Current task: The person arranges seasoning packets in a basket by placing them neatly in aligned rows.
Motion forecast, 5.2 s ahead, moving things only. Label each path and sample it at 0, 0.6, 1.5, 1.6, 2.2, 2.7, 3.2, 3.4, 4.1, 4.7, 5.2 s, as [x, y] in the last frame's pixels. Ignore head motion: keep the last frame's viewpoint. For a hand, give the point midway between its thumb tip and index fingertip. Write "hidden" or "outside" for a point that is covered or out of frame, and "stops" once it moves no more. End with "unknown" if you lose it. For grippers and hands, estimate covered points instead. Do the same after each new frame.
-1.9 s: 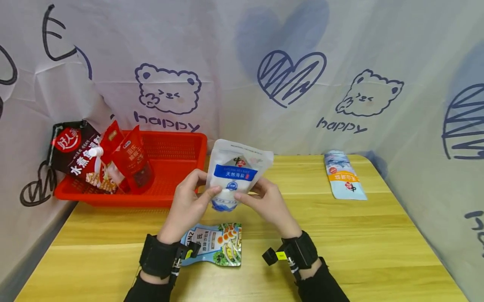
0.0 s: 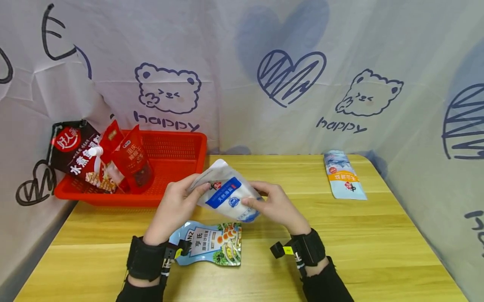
white and blue sea salt pouch: [225, 192] [205, 169] [159, 152] [159, 154] [155, 163] [152, 164] [155, 166] [154, 165] [147, 162] stops
left hand: [211, 181] [191, 157] [150, 140] [152, 143] [152, 154] [149, 153] [149, 149] [146, 144] [177, 186] [183, 195] [183, 196]
right hand: [239, 191] [238, 174] [199, 174] [198, 174] [199, 175] [198, 175] [198, 175] [198, 175] [198, 175] [201, 176] [214, 188]

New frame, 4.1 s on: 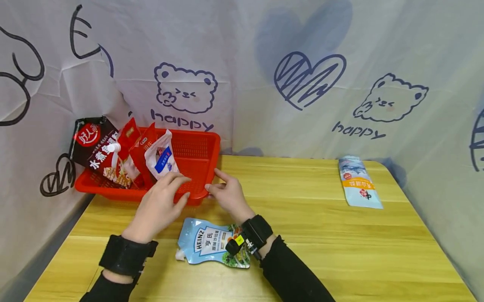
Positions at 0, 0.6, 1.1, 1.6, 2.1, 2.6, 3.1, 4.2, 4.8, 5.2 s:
light blue Heinz salad dressing pouch: [214, 242] [214, 242] [214, 242] [214, 242] [215, 243] [223, 245] [235, 229] [233, 190] [232, 201] [233, 204]
left hand: [190, 185] [196, 194] [196, 195] [195, 196] [195, 195] [196, 196] [196, 194] [218, 179] [224, 189] [226, 191]
right hand: [211, 175] [214, 176] [227, 189] [228, 223] [229, 239] [236, 239] [249, 225] [249, 192] [245, 191] [237, 199]

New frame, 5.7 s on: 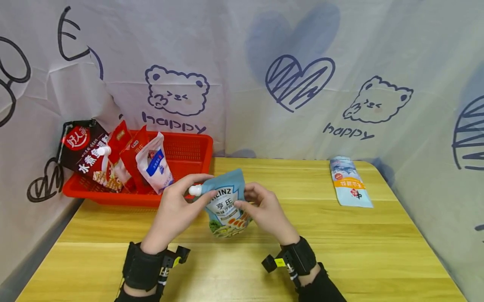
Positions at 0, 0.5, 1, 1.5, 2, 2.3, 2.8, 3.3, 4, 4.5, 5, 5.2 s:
light blue Heinz salad dressing pouch: [226, 204] [221, 204] [198, 168] [176, 147] [173, 163] [173, 164] [174, 166] [175, 167] [171, 166] stops
left hand: [214, 186] [211, 187] [184, 157] [162, 138] [168, 150] [170, 153] [170, 157] [171, 155] [173, 165] [188, 196] [191, 200] [191, 201]
right hand: [234, 196] [231, 193] [229, 180] [211, 181] [203, 180] [201, 181] [201, 181] [201, 181] [202, 181] [202, 181] [222, 182] [237, 176]

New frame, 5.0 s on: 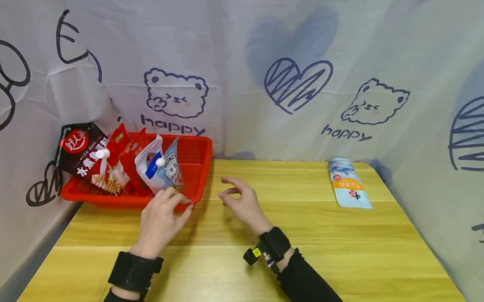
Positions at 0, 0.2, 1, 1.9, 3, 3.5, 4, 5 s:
light blue and orange lake salt pouch: [348, 184] [348, 184] [348, 184] [343, 178] [344, 180] [331, 178] [314, 175] [244, 190]
left hand: [191, 203] [191, 203] [191, 202] [191, 203] [191, 203] [191, 202] [192, 201] [228, 173]
right hand: [221, 184] [236, 178] [318, 165] [332, 173] [336, 175] [326, 174] [309, 172] [245, 187]

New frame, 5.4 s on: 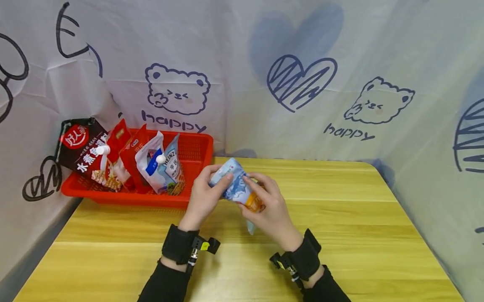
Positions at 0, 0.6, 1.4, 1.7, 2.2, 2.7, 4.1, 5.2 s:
light blue and orange lake salt pouch: [242, 190] [241, 187] [244, 185] [249, 185] [252, 196] [250, 196] [250, 177] [251, 195]
left hand: [228, 170] [223, 166] [221, 165] [224, 169] [233, 183] [234, 187] [229, 175] [237, 182]
right hand: [240, 190] [259, 176] [257, 181] [263, 180] [264, 184] [262, 181] [260, 175] [258, 187]

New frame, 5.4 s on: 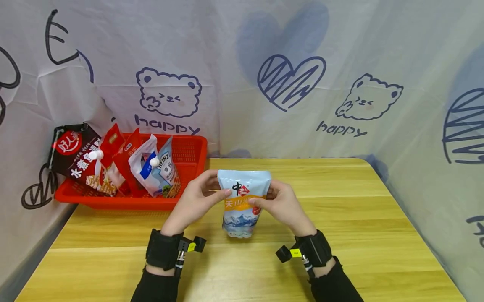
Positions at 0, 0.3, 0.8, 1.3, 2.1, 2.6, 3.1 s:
light blue and orange lake salt pouch: [243, 203] [242, 209] [239, 215] [224, 196] [178, 148] [181, 158] hidden
left hand: [228, 182] [230, 190] [230, 198] [216, 180] [168, 133] [173, 146] unknown
right hand: [248, 192] [246, 198] [241, 199] [238, 188] [204, 184] [198, 184] unknown

